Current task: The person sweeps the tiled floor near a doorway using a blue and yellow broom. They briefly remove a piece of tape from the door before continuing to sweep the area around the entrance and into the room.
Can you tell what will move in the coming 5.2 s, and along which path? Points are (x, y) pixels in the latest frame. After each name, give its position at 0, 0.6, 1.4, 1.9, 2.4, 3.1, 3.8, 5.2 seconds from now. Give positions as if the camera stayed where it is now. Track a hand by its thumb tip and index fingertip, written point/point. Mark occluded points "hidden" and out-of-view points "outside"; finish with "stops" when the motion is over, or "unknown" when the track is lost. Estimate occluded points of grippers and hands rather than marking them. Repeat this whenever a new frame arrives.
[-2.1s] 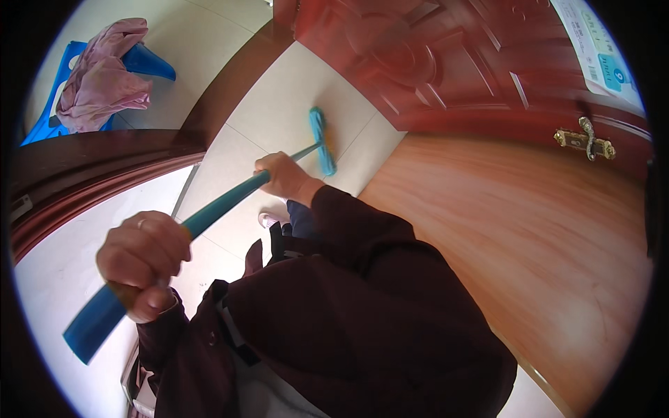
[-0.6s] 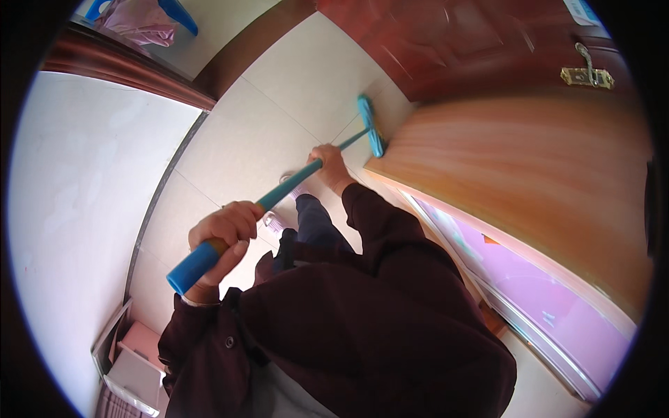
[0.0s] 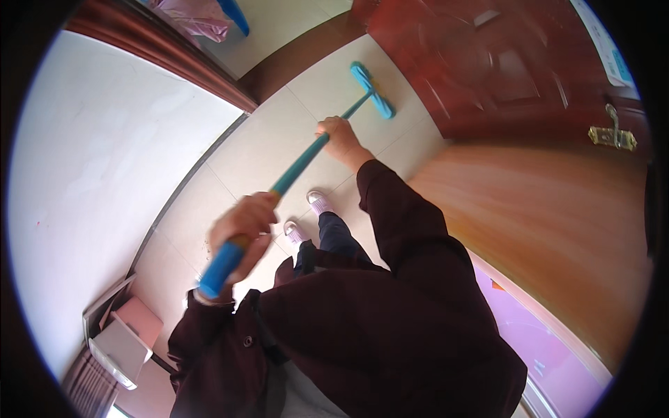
blue and yellow broom: (315, 148) (244, 180) (254, 251) (264, 277) (251, 302) (221, 314) (197, 335) (199, 371)
left hand: (271, 241)/(257, 241) (211, 305)/(182, 282) (207, 356)/(202, 333) (220, 337)/(219, 341) (223, 381)/(221, 382) (215, 393)/(209, 393) (200, 414)/(201, 406) outside
right hand: (314, 136)/(318, 139) (259, 163)/(265, 161) (277, 215)/(285, 212) (284, 251)/(287, 245) (272, 259)/(275, 257) (240, 271)/(243, 269) (217, 297)/(216, 294) (210, 334)/(211, 332)

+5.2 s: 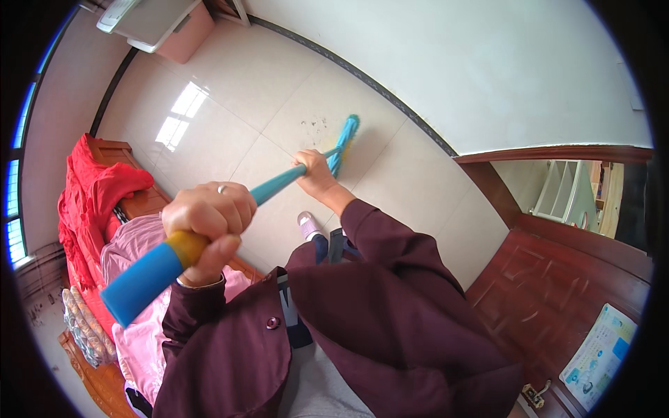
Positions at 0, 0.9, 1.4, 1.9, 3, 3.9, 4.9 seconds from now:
blue and yellow broom: (292, 176) (328, 108) (301, 99) (281, 95) (246, 118) (219, 127) (410, 148)
left hand: (237, 247)/(220, 241) (283, 88)/(278, 99) (253, 94)/(246, 109) (240, 98)/(237, 113) (269, 119)/(248, 129) (194, 130)/(188, 138) (377, 119)/(374, 109)
right hand: (293, 166)/(299, 168) (339, 122)/(339, 121) (316, 113)/(313, 113) (296, 106)/(293, 108) (242, 139)/(250, 132) (234, 143)/(236, 137) (401, 158)/(407, 162)

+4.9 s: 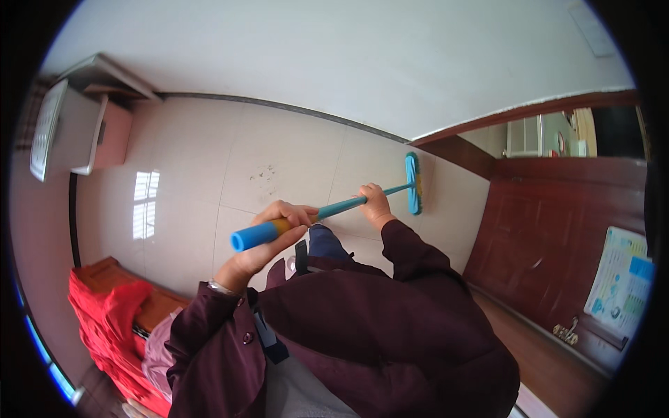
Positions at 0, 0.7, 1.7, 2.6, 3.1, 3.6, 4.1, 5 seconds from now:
blue and yellow broom: (350, 204) (311, 242) (356, 343) (362, 345) (359, 375) (356, 357) (346, 349) (335, 351)
left hand: (299, 230)/(290, 225) (236, 268)/(226, 255) (341, 357)/(347, 357) (349, 368)/(354, 370) (344, 412)/(348, 406) outside/(361, 415) (349, 371)/(349, 370) (346, 393)/(343, 393)
right hand: (351, 196)/(358, 197) (315, 236)/(320, 235) (355, 325)/(358, 330) (360, 324)/(360, 327) (354, 346)/(354, 348) (345, 309)/(345, 314) (341, 320)/(341, 324) (322, 312)/(323, 317)

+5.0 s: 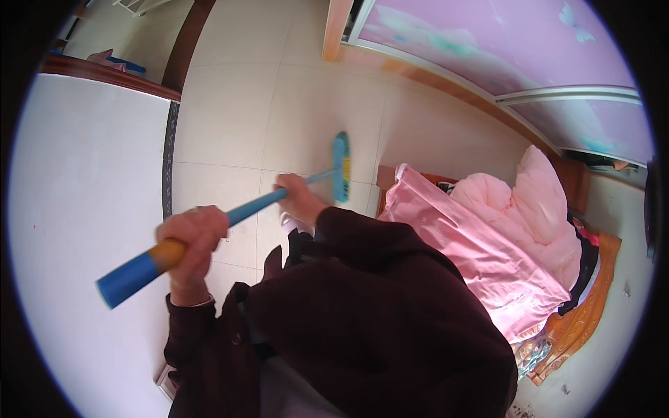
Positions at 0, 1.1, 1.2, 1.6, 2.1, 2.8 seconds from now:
blue and yellow broom: (272, 198) (467, 144) (460, 135) (483, 81) (461, 84) (403, 93)
left hand: (218, 234)/(202, 246) (471, 131)/(473, 126) (472, 113)/(472, 108) (539, 53)/(522, 45) (480, 64)/(480, 61) (410, 96)/(402, 92)
right hand: (274, 193)/(279, 192) (451, 155)/(453, 153) (440, 147)/(443, 146) (440, 96)/(443, 97) (436, 97)/(438, 97) (387, 105)/(391, 106)

